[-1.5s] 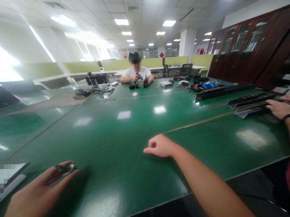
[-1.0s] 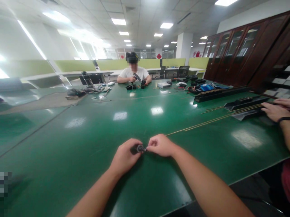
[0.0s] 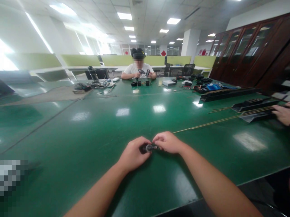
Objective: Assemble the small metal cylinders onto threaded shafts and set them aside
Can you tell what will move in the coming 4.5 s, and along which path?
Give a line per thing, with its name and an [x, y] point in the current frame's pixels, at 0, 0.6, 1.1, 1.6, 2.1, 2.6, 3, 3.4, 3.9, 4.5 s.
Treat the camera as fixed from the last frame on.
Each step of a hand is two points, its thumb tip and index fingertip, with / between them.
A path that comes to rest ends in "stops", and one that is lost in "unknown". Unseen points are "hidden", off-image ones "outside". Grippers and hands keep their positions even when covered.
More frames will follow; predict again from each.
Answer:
left hand: [149, 152]/[152, 148] [148, 149]/[151, 144] [148, 149]/[148, 144] [149, 151]/[148, 147] [150, 151]/[148, 147] [149, 150]/[148, 146] [149, 149]/[148, 145] [148, 148]/[148, 144] [148, 147]/[147, 143] [147, 147]/[147, 142]
right hand: [156, 143]/[153, 144] [156, 153]/[151, 145] [153, 152]/[152, 146] [154, 147]/[152, 148] [154, 151]/[153, 148] [155, 150]/[154, 148] [155, 149]/[155, 148] [155, 150]/[155, 147] [155, 148]/[156, 146] [156, 147]/[157, 145]

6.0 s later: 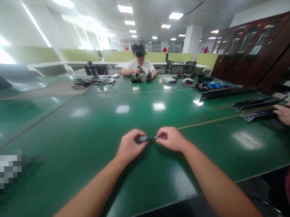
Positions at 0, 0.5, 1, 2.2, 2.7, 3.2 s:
metal cylinder with threaded shaft: [144, 139] [143, 138] [135, 131] hidden hidden [36, 197]
left hand: [145, 142]/[145, 137] [145, 141]/[144, 137] [141, 133]/[135, 127] unknown
right hand: [158, 141]/[158, 139] [158, 140]/[158, 138] [158, 141]/[157, 139] [155, 144]/[156, 141] [155, 145]/[155, 142] [154, 147]/[154, 144]

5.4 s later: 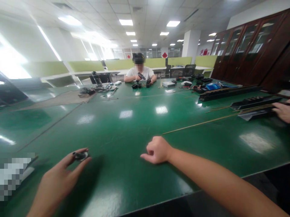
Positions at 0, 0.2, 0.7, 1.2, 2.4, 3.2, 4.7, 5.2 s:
metal cylinder with threaded shaft: [82, 156] [121, 139] [150, 142] [149, 140] [149, 140] [149, 140] [147, 140] [147, 139]
left hand: [89, 158]/[86, 152] [125, 144]/[122, 134] [151, 147]/[153, 142] [152, 146]/[154, 138] [153, 146]/[152, 143] [153, 146]/[152, 143] [152, 145]/[151, 141] [151, 144]/[150, 140]
right hand: [141, 158]/[151, 157] [147, 148]/[156, 149] [160, 147]/[159, 145] [159, 149]/[156, 143] [157, 147]/[156, 144] [157, 147]/[157, 146] [159, 144]/[160, 143] [159, 144]/[160, 142]

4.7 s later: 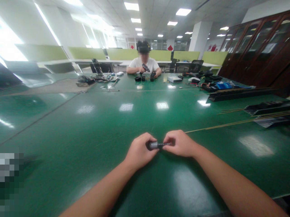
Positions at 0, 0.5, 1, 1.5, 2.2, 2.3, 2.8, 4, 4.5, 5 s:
metal cylinder with threaded shaft: [155, 145] [154, 144] [154, 143] [153, 143] [153, 142] [152, 142] [152, 142] [141, 137] [102, 160] [20, 208]
left hand: [157, 148]/[155, 144] [156, 147]/[155, 142] [156, 147]/[155, 142] [155, 146]/[155, 141] [155, 146]/[155, 141] [155, 145]/[154, 141] [154, 145]/[154, 140] [147, 141]/[142, 134] unknown

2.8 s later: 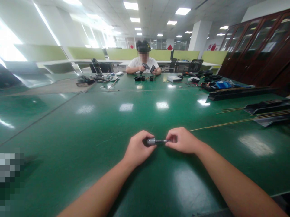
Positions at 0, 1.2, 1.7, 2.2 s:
metal cylinder with threaded shaft: [152, 142] [140, 136] [102, 159] [22, 207]
left hand: [154, 145]/[154, 140] [147, 140]/[142, 133] unknown

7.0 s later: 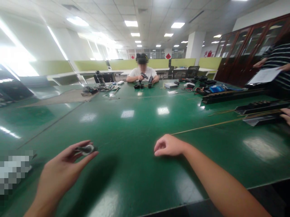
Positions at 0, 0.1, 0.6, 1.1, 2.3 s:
metal cylinder with threaded shaft: [87, 149] [110, 143] [147, 150] stops
left hand: [102, 148]/[96, 142] [115, 145]/[111, 138] [146, 151]/[151, 148] [149, 153]/[152, 148] [150, 152]/[151, 142]
right hand: [155, 157]/[155, 154] [156, 156]/[155, 153] [159, 152]/[156, 148] [159, 153]/[156, 149] [157, 153]/[154, 146]

